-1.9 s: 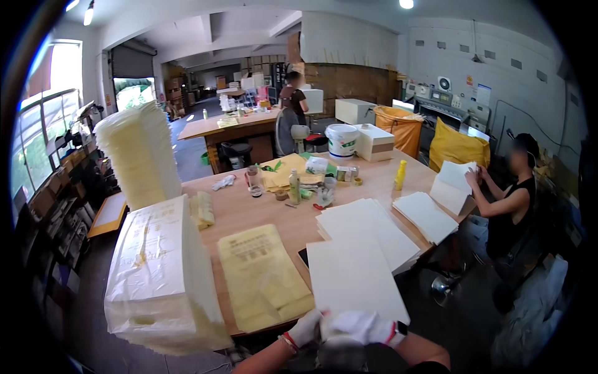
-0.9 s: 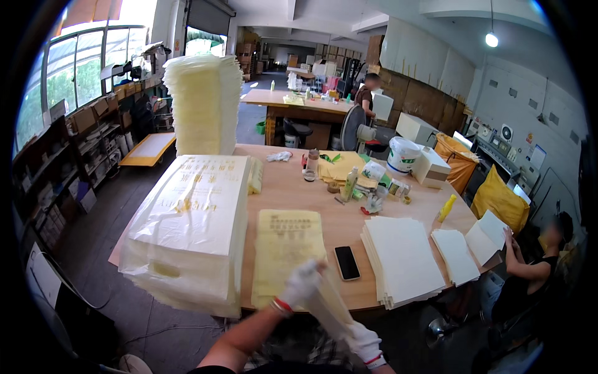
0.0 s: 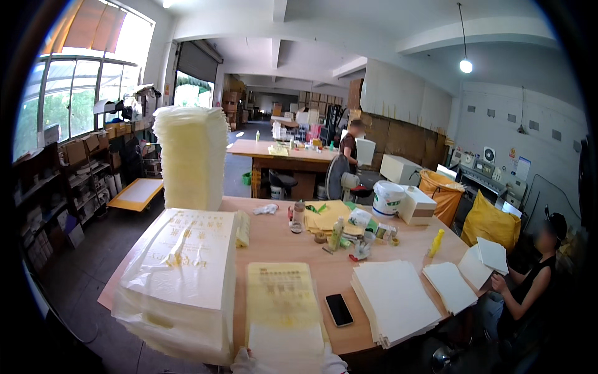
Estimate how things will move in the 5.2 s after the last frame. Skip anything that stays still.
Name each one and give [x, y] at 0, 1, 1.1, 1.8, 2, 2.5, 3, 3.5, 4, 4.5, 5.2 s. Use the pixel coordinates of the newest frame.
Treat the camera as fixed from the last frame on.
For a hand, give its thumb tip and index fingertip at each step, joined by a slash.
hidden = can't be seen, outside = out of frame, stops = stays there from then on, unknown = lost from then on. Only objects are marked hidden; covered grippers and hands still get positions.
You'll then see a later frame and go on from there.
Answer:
white paper sheet: [286, 353] [291, 348] [291, 351] [173, 246] [178, 256] [187, 252] [183, 248] stops
translucent yellow printed plastic bag: [285, 337] [290, 354] [290, 356] [177, 256] [180, 263] [187, 259] [182, 255] stops
translucent yellow printed plastic bag: [281, 292] [281, 292] [281, 292] [281, 292] [281, 292] [281, 292] [281, 292] [281, 292] [281, 292] [281, 292] [283, 306]
left hand: [249, 349]/[248, 344] outside outside [132, 283]/[134, 283] [119, 301]/[119, 299] [144, 272]/[138, 261] [139, 264]/[132, 259] outside/[231, 369] [251, 373]/[249, 371] outside [295, 341]/[288, 338]
right hand: [322, 350]/[326, 350] outside outside [228, 324]/[224, 323] [230, 324]/[228, 330] [224, 250]/[220, 253] [222, 247]/[220, 250] outside outside outside outside

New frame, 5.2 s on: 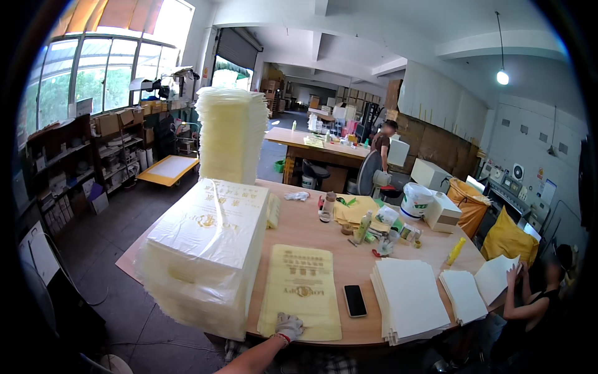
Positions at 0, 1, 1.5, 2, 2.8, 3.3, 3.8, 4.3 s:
white paper sheet: [412, 296] [412, 296] [412, 296] [412, 296] [395, 319] [367, 334] [431, 336] [325, 330]
translucent yellow printed plastic bag: [301, 291] [302, 288] [307, 287] [308, 290] [305, 292] [305, 292] [301, 290] [314, 299]
left hand: [305, 327]/[299, 323] [316, 313]/[312, 312] [318, 290]/[319, 284] [287, 320]/[285, 309] [354, 345]/[365, 349] [342, 370]/[345, 354] [322, 313]/[321, 303] [350, 345]/[353, 337]
right hand: outside [320, 315]/[316, 313] [307, 314]/[312, 305] [333, 355]/[335, 349] [368, 353]/[369, 348] [346, 357]/[342, 352] [408, 368]/[411, 362] [338, 358]/[343, 350]

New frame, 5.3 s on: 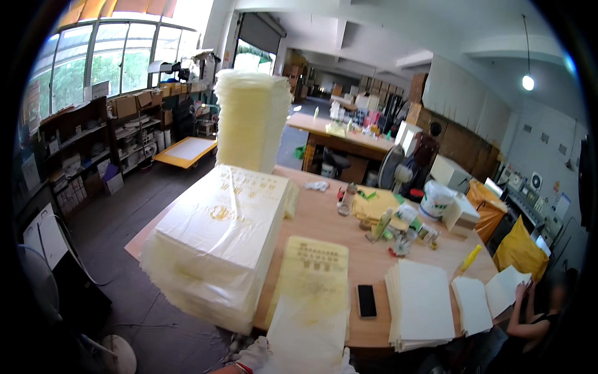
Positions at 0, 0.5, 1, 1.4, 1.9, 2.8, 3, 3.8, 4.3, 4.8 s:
white paper sheet: [306, 337] [316, 322] [314, 300] [233, 203] [226, 207] stops
translucent yellow printed plastic bag: [308, 313] [313, 329] [313, 306] [228, 211] [221, 213] stops
translucent yellow printed plastic bag: [314, 265] [314, 265] [314, 265] [314, 265] [314, 265] [314, 265] [314, 265] [315, 288] stops
left hand: [271, 353]/[265, 346] [260, 371]/[259, 368] [282, 344]/[282, 345] [156, 230]/[159, 234] [254, 339]/[259, 339] [211, 251]/[213, 230] [230, 292]/[229, 282] [311, 321]/[306, 321] [317, 309]/[311, 314] [330, 288]/[331, 282]
right hand: [335, 362]/[337, 352] outside [326, 344]/[314, 331] [238, 285]/[229, 284] [256, 347]/[245, 349] [302, 365]/[295, 363] [280, 342]/[268, 338] [312, 347]/[306, 347] [322, 313]/[316, 312] [308, 305]/[315, 301]

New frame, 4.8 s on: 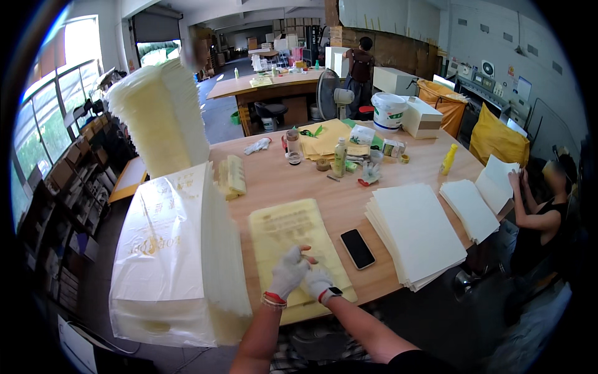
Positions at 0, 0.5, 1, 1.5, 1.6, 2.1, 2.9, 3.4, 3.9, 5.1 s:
white paper sheet: [419, 230] [418, 229] [421, 225] [385, 293] [385, 284] [345, 300] [322, 307] [319, 332] [315, 312] [158, 234]
translucent yellow printed plastic bag: [297, 254] [304, 262] [299, 264] [299, 264] [299, 264] [296, 264] [313, 266] [321, 339] [319, 319] [156, 245]
left hand: [307, 259]/[305, 251] [311, 316]/[309, 305] [382, 326]/[384, 319] [358, 340]/[350, 320] [367, 347]/[361, 325] [337, 293]/[331, 294] [288, 313]/[284, 310] outside [311, 358]/[308, 356] [315, 309]/[311, 304]
right hand: [299, 279]/[304, 271] [405, 282]/[411, 255] [414, 263]/[415, 258] [396, 311]/[389, 306] [374, 318]/[378, 308] [364, 323]/[363, 316] [359, 301]/[363, 280] [363, 369]/[355, 357] [377, 331]/[366, 330] [351, 343]/[346, 341]

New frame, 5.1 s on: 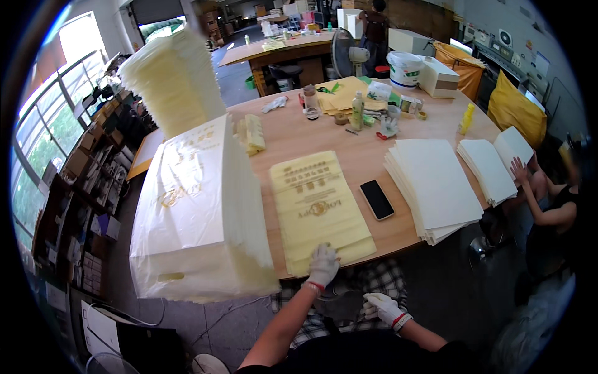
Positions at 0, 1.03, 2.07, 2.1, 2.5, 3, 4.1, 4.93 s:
white paper sheet: [436, 182] [436, 182] [446, 184] [448, 185] [409, 255] [397, 236] [338, 270] [333, 255]
translucent yellow printed plastic bag: [319, 210] [319, 206] [320, 209] [320, 209] [320, 209] [320, 209] [325, 220] [335, 262]
left hand: [336, 261]/[332, 256] [322, 206]/[322, 202] [384, 289]/[387, 287] [386, 286]/[391, 282] [380, 289]/[384, 268] [357, 256]/[348, 231] [304, 263]/[301, 258] [308, 324]/[308, 320]
right hand: [369, 298]/[364, 297] [325, 230]/[328, 226] [434, 217]/[437, 209] [432, 219]/[436, 214] [431, 271]/[429, 266] [393, 271]/[399, 254] [373, 250]/[375, 232] [382, 305]/[382, 289]

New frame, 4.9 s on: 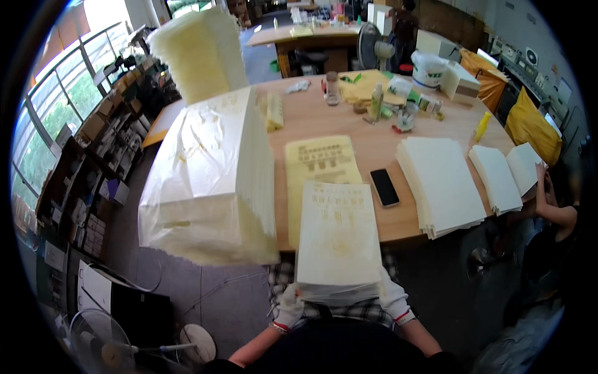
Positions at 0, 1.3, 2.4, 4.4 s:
white paper sheet: [338, 234] [207, 138] stops
translucent yellow printed plastic bag: [338, 241] [205, 147] stops
white paper sheet: [443, 182] [443, 182] [443, 182] [407, 244]
translucent yellow printed plastic bag: [320, 166] [320, 166] [330, 185] [331, 192]
left hand: [302, 300]/[303, 296] [262, 273]/[263, 270] [307, 188]/[312, 190] [377, 274]/[380, 260]
right hand: [378, 293]/[379, 276] [334, 268]/[330, 269] [351, 221]/[356, 218] [429, 265]/[425, 258]

